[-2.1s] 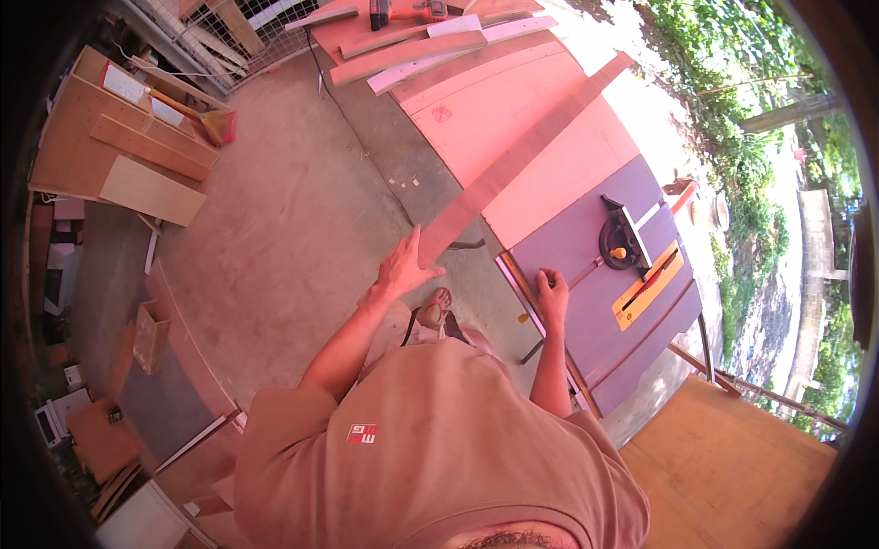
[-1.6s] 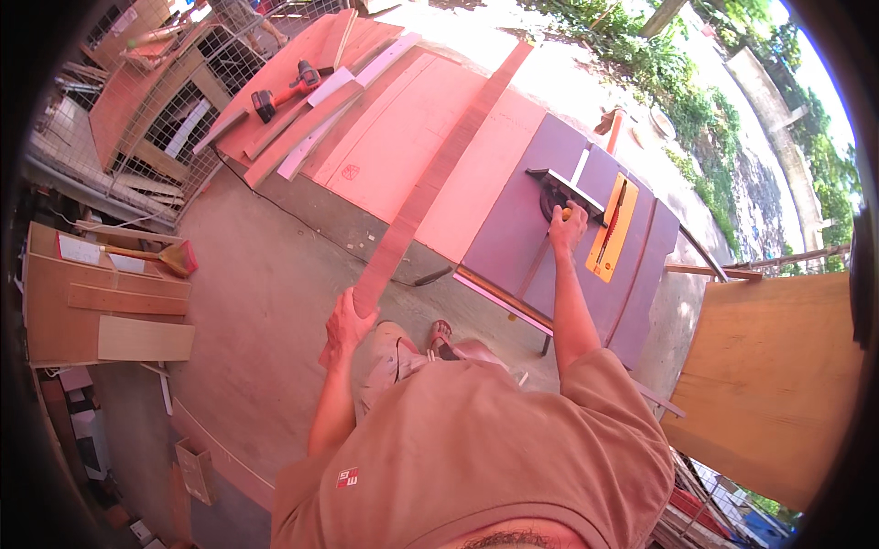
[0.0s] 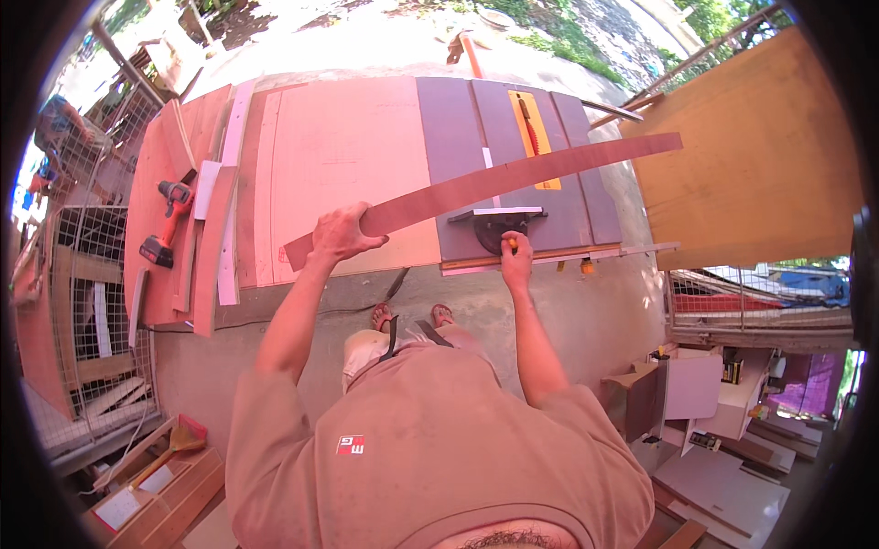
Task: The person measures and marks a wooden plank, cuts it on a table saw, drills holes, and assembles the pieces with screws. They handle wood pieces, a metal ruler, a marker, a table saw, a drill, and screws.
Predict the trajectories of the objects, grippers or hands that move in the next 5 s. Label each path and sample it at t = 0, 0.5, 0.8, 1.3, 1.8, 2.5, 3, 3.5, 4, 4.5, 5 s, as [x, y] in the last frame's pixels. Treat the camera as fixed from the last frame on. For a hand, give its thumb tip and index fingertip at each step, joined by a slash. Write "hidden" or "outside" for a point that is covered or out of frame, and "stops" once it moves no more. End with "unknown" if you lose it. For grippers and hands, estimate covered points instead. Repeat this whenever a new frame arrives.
reddish wooden plank: [481, 185] [528, 192] [529, 192] [523, 197] [533, 176] stops
black miter gauge with yellow knob: [500, 228] [496, 221] [497, 220] [498, 222] [495, 196] [485, 194] stops
left hand: [382, 243]/[363, 216] [429, 196]/[422, 167] [437, 204]/[432, 172] [449, 236]/[446, 186] [442, 198]/[440, 164] [427, 194]/[429, 160] [418, 194]/[419, 159] stops
right hand: [503, 241]/[504, 235] [496, 238]/[497, 230] [494, 239]/[497, 233] [494, 240]/[496, 234] [477, 220]/[477, 211] [559, 187]/[567, 160] [551, 187]/[556, 160] [555, 186]/[558, 159] [556, 185]/[559, 159] [554, 185]/[558, 159] [548, 186]/[554, 155]

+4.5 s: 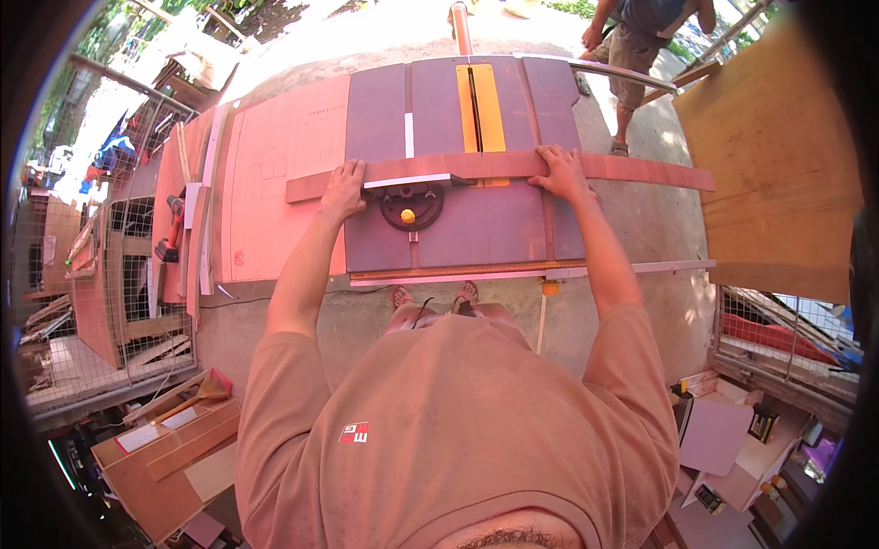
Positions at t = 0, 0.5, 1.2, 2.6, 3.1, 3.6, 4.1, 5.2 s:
left hand: [358, 199]/[361, 162] [358, 200]/[361, 162] [355, 201]/[356, 164] [423, 207]/[409, 156] [416, 204]/[405, 156] [419, 205]/[405, 158] [428, 206]/[412, 159] [415, 208]/[402, 158]
right hand: [531, 181]/[539, 147] [519, 182]/[529, 142] [403, 211]/[407, 162] [424, 266]/[430, 256] [416, 261]/[411, 250] [409, 254]/[415, 237] [416, 280]/[421, 259] [636, 170]/[626, 173]

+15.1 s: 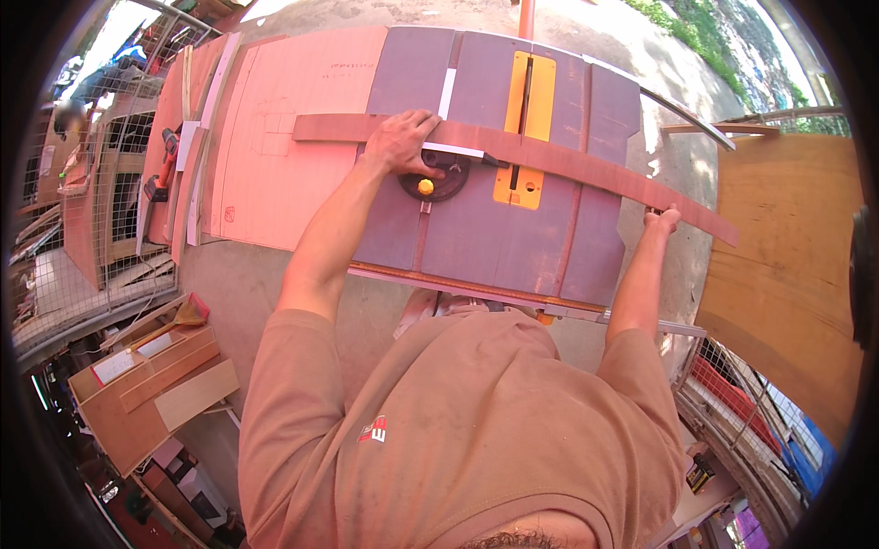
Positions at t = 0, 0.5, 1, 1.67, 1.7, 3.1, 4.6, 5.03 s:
reddish wooden plank: [516, 148] [519, 142] [413, 115] [406, 144] [406, 151] [360, 330] [299, 397] [242, 401]
black miter gauge with yellow knob: [434, 170] [435, 161] [435, 154] [430, 181] [429, 187] [451, 192] [451, 192] hidden
reddish wooden plank offcut: hidden hidden [631, 168] [686, 274] [687, 282] [738, 345] [336, 88] [332, 98]
left hand: [440, 176]/[436, 117] [442, 167]/[438, 110] [444, 160]/[438, 101] [437, 185]/[433, 125] [436, 195]/[432, 134] [374, 383]/[355, 373] [338, 429]/[325, 428] [281, 432]/[271, 438]
right hand: [671, 204]/[671, 202] [675, 195]/[672, 196] [677, 191]/[672, 191] [718, 293]/[717, 284] [718, 307]/[717, 297] [768, 379]/[781, 334] [316, 87]/[354, 50] [341, 145]/[365, 118]

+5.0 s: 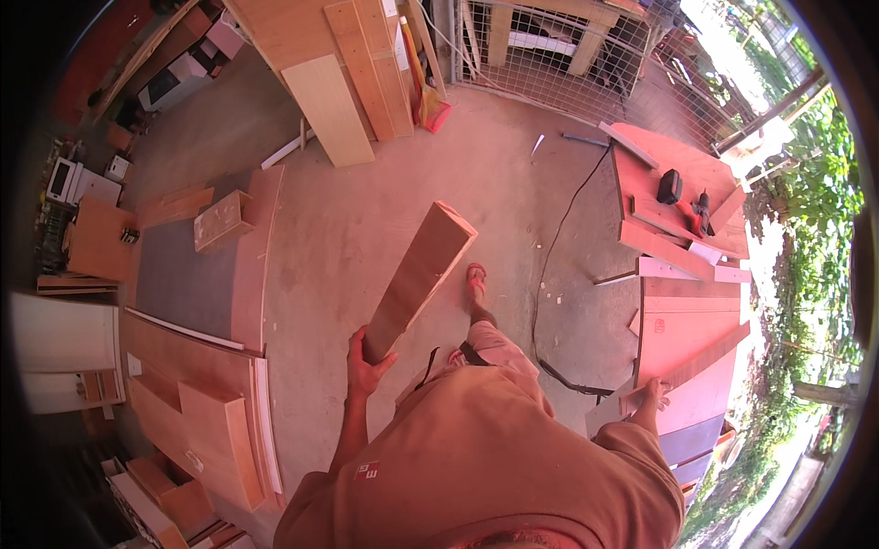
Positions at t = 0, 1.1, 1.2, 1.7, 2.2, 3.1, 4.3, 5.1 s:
reddish wooden plank: [416, 280] [300, 185] [286, 178] [247, 147] [200, 125] [221, 68] [270, 2] outside
left hand: [395, 355]/[367, 325] [326, 275]/[321, 256] [309, 260]/[305, 243] [250, 210]/[238, 204] [202, 165]/[186, 164] [190, 111]/[191, 115] [246, 21]/[248, 22] [269, 5]/[270, 7]
right hand: [659, 373]/[671, 386] [280, 132]/[282, 113] [268, 119]/[272, 108] [259, 85]/[264, 88] [207, 101]/[208, 106] [224, 52]/[227, 60] outside outside

